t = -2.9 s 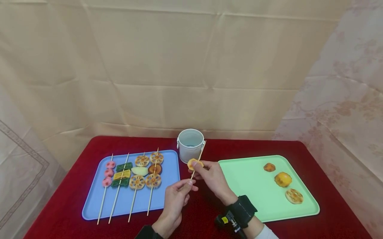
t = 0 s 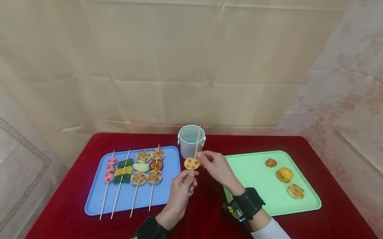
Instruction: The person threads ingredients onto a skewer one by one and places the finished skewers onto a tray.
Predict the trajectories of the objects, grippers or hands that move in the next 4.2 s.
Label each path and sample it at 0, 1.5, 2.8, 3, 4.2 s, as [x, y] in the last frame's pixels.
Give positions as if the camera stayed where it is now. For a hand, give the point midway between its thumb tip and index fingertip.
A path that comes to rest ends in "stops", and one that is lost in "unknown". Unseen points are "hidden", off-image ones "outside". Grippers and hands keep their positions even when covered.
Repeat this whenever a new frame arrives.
wooden skewer: [194, 164] [190, 168] [190, 169] [189, 169] [194, 174]
pale grilled potato slice: [192, 163] [188, 168] [188, 168] [188, 169] [193, 172]
orange-brown grilled slice: [271, 163] [271, 163] [269, 152] [266, 152] [227, 146]
left hand: [196, 174] [192, 177] [192, 178] [192, 178] [196, 182]
right hand: [197, 156] [266, 162] [267, 154] [263, 153] [227, 145]

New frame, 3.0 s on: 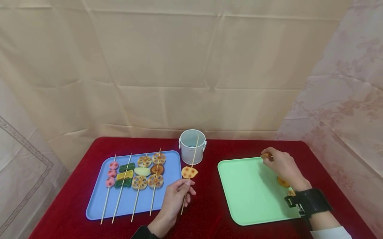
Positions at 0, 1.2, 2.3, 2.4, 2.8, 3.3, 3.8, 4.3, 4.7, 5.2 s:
wooden skewer: [190, 173] [195, 178] [200, 182] stops
pale grilled potato slice: [189, 173] [194, 176] [199, 180] [199, 180] [199, 181] [199, 182] [199, 182] [199, 182] [200, 181] [200, 178]
orange-brown grilled slice: [266, 156] [228, 150] [216, 141] [216, 141] [216, 140] [217, 140] [218, 142] [219, 143] [216, 145] [212, 148]
left hand: [193, 182] [197, 186] [201, 191] [202, 191] [201, 192] [201, 193] [201, 192] [201, 192] [202, 191] [202, 188]
right hand: [264, 157] [228, 149] [219, 140] [220, 140] [219, 140] [218, 141] [218, 141] [218, 143] [216, 145] [213, 145]

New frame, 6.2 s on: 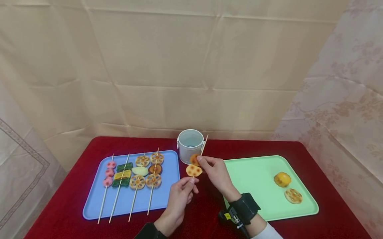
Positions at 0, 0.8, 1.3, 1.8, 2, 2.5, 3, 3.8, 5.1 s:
right hand: [197, 158] [195, 162] [196, 160] [193, 167] [199, 158] [199, 158] [206, 154] [246, 152] [278, 173]

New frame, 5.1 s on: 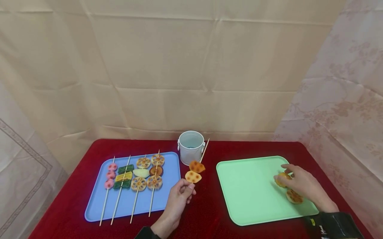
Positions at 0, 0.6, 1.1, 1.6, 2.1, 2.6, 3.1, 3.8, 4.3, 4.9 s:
wooden skewer: [194, 177] [193, 178] [194, 178] [195, 178] [195, 178] [194, 179] [195, 179] [200, 185] stops
pale grilled potato slice: [193, 177] [192, 178] [193, 178] [193, 178] [193, 178] [193, 179] [194, 179] [199, 185] stops
orange-brown grilled slice: [197, 167] [196, 168] [197, 167] [198, 168] [198, 168] [197, 169] [198, 170] [204, 175] stops
yellow corn piece: [283, 179] [283, 178] [273, 170] [254, 163] [237, 161] [226, 156] [224, 155] [227, 150] [227, 149] [222, 154]
left hand: [194, 185] [194, 186] [195, 186] [195, 187] [195, 187] [195, 188] [195, 188] [198, 194] stops
right hand: [278, 173] [280, 179] [272, 170] [248, 160] [235, 155] [228, 150] [226, 149] [230, 146] [231, 146] [223, 150]

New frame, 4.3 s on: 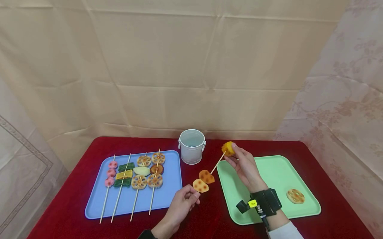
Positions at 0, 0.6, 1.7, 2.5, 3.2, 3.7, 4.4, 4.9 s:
wooden skewer: [201, 186] [201, 185] [198, 182] [197, 181] [194, 179] [190, 177] stops
pale grilled potato slice: [200, 186] [200, 185] [197, 181] [196, 181] [193, 179] [189, 177] stops
orange-brown grilled slice: [206, 177] [206, 176] [202, 172] [201, 171] [197, 169] [194, 167] stops
yellow corn piece: [229, 149] [223, 153] [209, 163] [208, 161] [203, 159] [199, 157] stops
left hand: [200, 194] [199, 193] [197, 191] [197, 190] [194, 188] [191, 185] stops
right hand: [232, 145] [224, 149] [208, 160] [220, 153] [269, 166] [291, 179] [292, 192] [292, 194]

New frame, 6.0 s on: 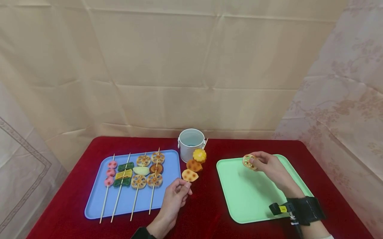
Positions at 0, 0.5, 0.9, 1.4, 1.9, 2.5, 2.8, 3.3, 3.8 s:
orange-brown grilled slice: [194, 166] [197, 169] [199, 171] [199, 171] [199, 171] [201, 168] [200, 163] stops
yellow corn piece: [199, 156] [203, 159] [205, 161] [205, 161] [205, 161] [207, 158] [204, 152] stops
lotus root slice: [251, 162] [230, 149] [223, 140] [217, 140] [212, 149] [213, 147] [210, 141] stops
left hand: [191, 184] [193, 188] [194, 190] [195, 190] [195, 189] [197, 187] [197, 182] stops
right hand: [250, 158] [231, 145] [224, 137] [218, 137] [213, 144] [210, 148] [203, 158] [197, 167] [197, 167]

